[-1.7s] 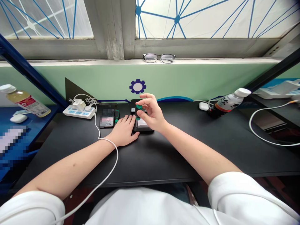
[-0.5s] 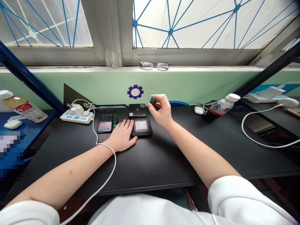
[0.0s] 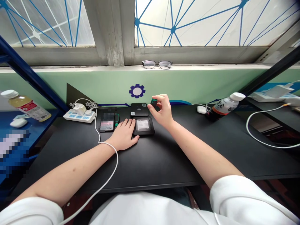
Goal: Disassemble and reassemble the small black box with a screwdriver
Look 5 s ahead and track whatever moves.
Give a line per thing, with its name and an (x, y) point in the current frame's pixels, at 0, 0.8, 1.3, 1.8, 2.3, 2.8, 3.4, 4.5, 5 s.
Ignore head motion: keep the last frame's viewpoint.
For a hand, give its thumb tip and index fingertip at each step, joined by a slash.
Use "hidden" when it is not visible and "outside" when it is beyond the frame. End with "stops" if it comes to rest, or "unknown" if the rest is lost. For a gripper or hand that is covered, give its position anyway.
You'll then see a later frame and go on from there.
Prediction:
green and black screwdriver: (153, 106) (153, 108) (152, 108) (173, 84) hidden hidden (137, 78) (176, 111) (172, 122)
left hand: (138, 135)/(135, 121) (138, 135)/(135, 121) (138, 135)/(135, 121) (137, 136)/(135, 121) (137, 137)/(134, 123) (139, 136)/(134, 123) (140, 136)/(139, 127) (139, 137)/(138, 126) (141, 138)/(137, 130)
right hand: (148, 105)/(151, 99) (154, 103)/(153, 100) (153, 104)/(149, 102) (150, 103)/(153, 103) (152, 102)/(148, 101) (146, 101)/(151, 102) (152, 105)/(150, 100) (175, 98)/(175, 97) (166, 114)/(167, 114)

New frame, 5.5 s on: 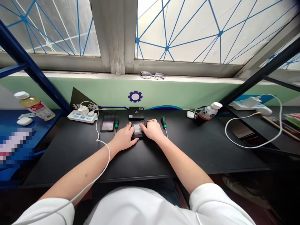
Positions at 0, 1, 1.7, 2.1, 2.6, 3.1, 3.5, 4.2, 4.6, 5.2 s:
small black box: (138, 129) (142, 130) (153, 120) (150, 114) stops
small black box: (136, 113) (136, 113) (136, 113) (136, 113) (133, 113) (134, 125) (138, 134) (133, 126) (142, 128) (142, 132)
left hand: (136, 138)/(134, 131) (133, 131)/(134, 123) (132, 133)/(132, 129) (131, 132)/(130, 128) (125, 132)/(128, 122) (127, 129)/(127, 122) (137, 143)/(135, 126) (135, 141)/(130, 120) (135, 137)/(133, 126) (135, 137)/(131, 124)
right hand: (140, 125)/(146, 128) (143, 140)/(136, 123) (152, 126)/(150, 118) (147, 119)/(148, 112) (137, 122)/(140, 112) (133, 130)/(133, 130) (140, 125)/(141, 127) (133, 143)/(134, 115) (143, 139)/(137, 120) (141, 131)/(140, 121)

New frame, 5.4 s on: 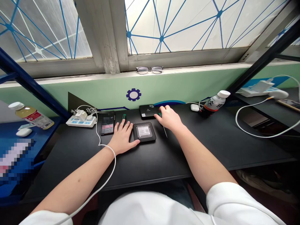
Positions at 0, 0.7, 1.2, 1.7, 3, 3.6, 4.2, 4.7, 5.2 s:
small black box: (144, 133) (147, 135) (147, 138) stops
green and black screwdriver: (162, 122) (153, 110) (135, 120) (133, 121) (138, 123) (141, 121) (139, 121) (140, 118) (144, 115)
left hand: (138, 140)/(133, 125) (141, 148)/(139, 129) (141, 151)/(140, 131) (141, 151)/(142, 129) (141, 152)/(140, 129) (141, 152)/(140, 129) (141, 152)/(140, 129) (141, 152)/(140, 129) (139, 146)/(142, 133)
right hand: (156, 115)/(159, 111) (151, 112)/(152, 96) (136, 120)/(139, 108) (134, 121)/(135, 110) (142, 114)/(136, 112) (138, 117)/(140, 113) (135, 121)/(140, 114) (138, 119)/(144, 108) (143, 115)/(152, 105)

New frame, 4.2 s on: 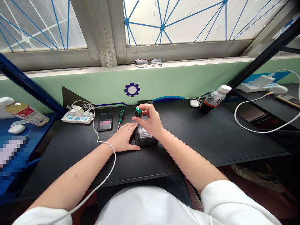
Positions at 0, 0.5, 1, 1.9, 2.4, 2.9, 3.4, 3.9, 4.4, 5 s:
green and black screwdriver: (138, 116) (140, 113) (145, 110) (153, 110) (152, 113) stops
left hand: (139, 148)/(139, 126) (139, 149)/(138, 125) (137, 142)/(141, 130) (135, 135)/(137, 123) (142, 148)/(143, 130) (142, 147)/(142, 129) (146, 142)/(141, 127) stops
right hand: (133, 117)/(138, 109) (137, 115)/(142, 104) (142, 111)/(151, 101) (150, 111)/(154, 102) (149, 113)/(149, 106) (150, 112)/(149, 110) (158, 109)/(150, 110) (155, 110)/(152, 104) (149, 113)/(157, 107) (155, 109)/(153, 107)

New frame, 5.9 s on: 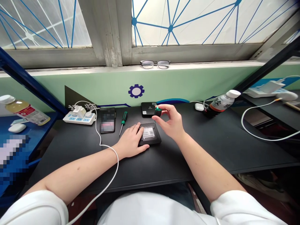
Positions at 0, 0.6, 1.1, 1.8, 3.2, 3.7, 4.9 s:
green and black screwdriver: (157, 115) (157, 116) (157, 114) (158, 114) (150, 123) (149, 124) (150, 127)
left hand: (148, 146)/(144, 129) (148, 146)/(144, 129) (148, 146)/(144, 129) (146, 151)/(150, 132) (146, 145)/(145, 128) stops
right hand: (154, 116)/(158, 109) (165, 110)/(156, 107) (155, 114)/(161, 104) (159, 112)/(168, 104) (150, 123)/(152, 113) (147, 127)/(148, 117) (148, 129)/(150, 121)

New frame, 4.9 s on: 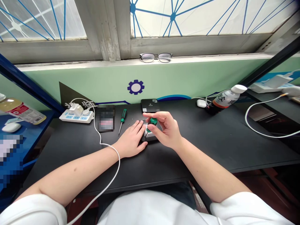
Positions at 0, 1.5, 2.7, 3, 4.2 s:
green and black screwdriver: (150, 126) (152, 125) (157, 117) (161, 114) hidden
left hand: (146, 143)/(147, 126) (146, 143)/(146, 125) (138, 129)/(138, 130) (130, 123)/(130, 113) (118, 113)/(116, 113)
right hand: (148, 127)/(151, 118) (149, 126)/(153, 116) (160, 114)/(167, 105) (162, 112)/(168, 103) (152, 137)/(146, 118)

